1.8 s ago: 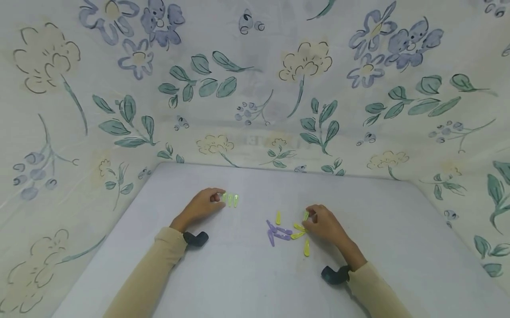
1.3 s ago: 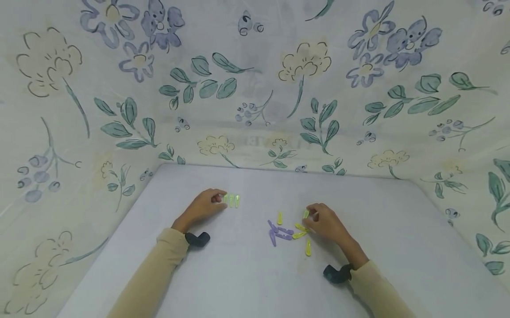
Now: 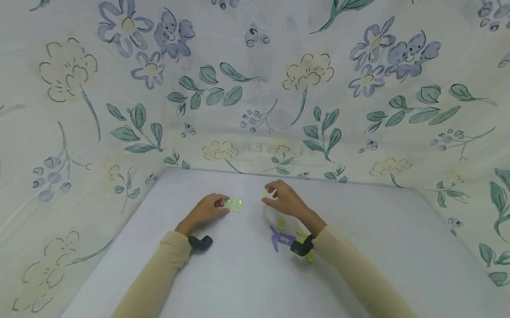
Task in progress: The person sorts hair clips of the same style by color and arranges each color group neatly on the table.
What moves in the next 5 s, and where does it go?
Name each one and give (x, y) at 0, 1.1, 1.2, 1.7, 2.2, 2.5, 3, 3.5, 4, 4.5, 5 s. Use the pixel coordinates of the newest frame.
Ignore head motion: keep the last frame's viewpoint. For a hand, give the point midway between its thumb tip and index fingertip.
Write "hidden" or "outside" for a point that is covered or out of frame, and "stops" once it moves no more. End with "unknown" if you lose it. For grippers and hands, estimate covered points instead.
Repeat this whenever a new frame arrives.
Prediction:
light green hair clip: (265, 194) (244, 204) stops
left hand: (223, 205) (223, 205) (223, 205) (223, 205) (223, 205) (223, 204) (224, 204) (223, 202) (240, 197) (279, 220) (279, 222)
right hand: (258, 195) (238, 205) (239, 205) (239, 207) (240, 207) (240, 207) (243, 203) (271, 207) (300, 228) (301, 231) (304, 229)

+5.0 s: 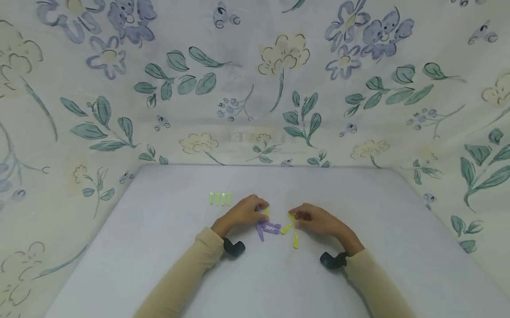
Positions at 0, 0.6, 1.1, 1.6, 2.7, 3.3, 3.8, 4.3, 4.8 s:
yellow hair clip: (266, 212) (263, 213) (264, 215) (263, 216) (263, 217) (263, 217) (263, 218) (261, 210) (250, 205)
yellow hair clip: (292, 217) (292, 217) (291, 217) (291, 217) (289, 215) (289, 214) (291, 215) (291, 205) (292, 205)
left hand: (263, 213) (259, 215) (253, 210) (256, 209) (257, 219) (258, 220) (259, 220) (256, 211) (245, 207)
right hand: (288, 218) (287, 219) (287, 219) (286, 219) (285, 216) (284, 215) (284, 217) (286, 207) (286, 208)

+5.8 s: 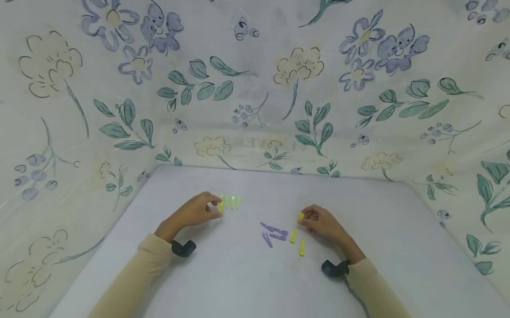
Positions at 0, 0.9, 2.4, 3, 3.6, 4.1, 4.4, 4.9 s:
yellow hair clip: (301, 216) (300, 215) (300, 216) (300, 214) (292, 208) (263, 202) (246, 202) (234, 205)
right hand: (295, 218) (295, 216) (294, 217) (294, 217) (286, 209) (256, 204) (240, 204) (226, 207)

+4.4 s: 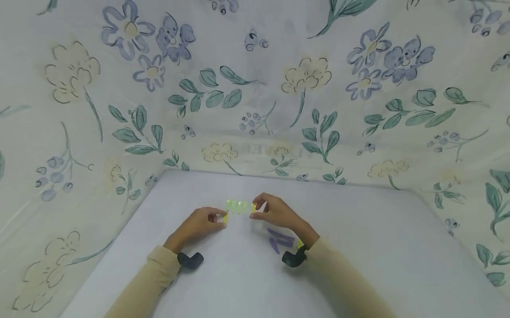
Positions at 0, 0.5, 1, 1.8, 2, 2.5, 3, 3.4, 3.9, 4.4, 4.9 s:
yellow hair clip: (253, 208) (241, 212) (234, 215) stops
yellow hair clip: (306, 244) (306, 244) (306, 244) (306, 244) (306, 244) (306, 244) (306, 244) (306, 244) (306, 244) (309, 246) (318, 242)
right hand: (247, 211) (234, 213) (227, 217) (226, 220) (226, 219) (226, 219) (229, 213) (256, 208) (296, 229) (307, 256) (312, 258)

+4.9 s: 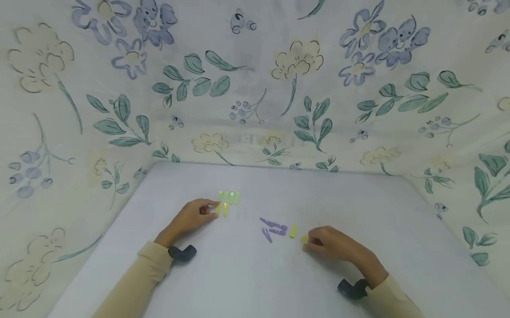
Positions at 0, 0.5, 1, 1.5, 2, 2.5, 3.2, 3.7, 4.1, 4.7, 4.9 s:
yellow hair clip: (304, 240) (303, 241) (300, 242) (301, 245) (301, 245) (300, 243) (298, 247) (298, 243) (292, 236) (255, 216) (245, 213)
right hand: (304, 248) (300, 244) (300, 246) (300, 246) (300, 246) (298, 245) (297, 245) (298, 242) (291, 235) (256, 217) (245, 213)

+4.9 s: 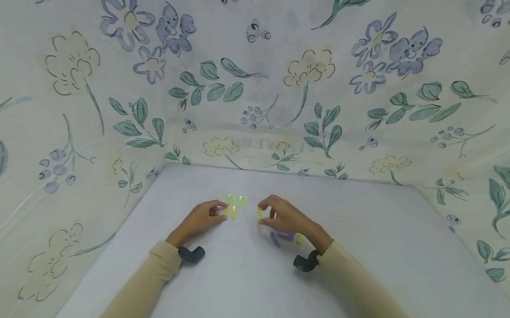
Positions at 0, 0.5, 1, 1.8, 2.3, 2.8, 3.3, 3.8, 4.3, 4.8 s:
yellow hair clip: (260, 213) (253, 213) (248, 213) (239, 212) stops
right hand: (254, 216) (248, 214) (241, 215) (233, 214) (232, 214) (233, 215) (233, 215) (233, 213) (238, 208) (266, 208)

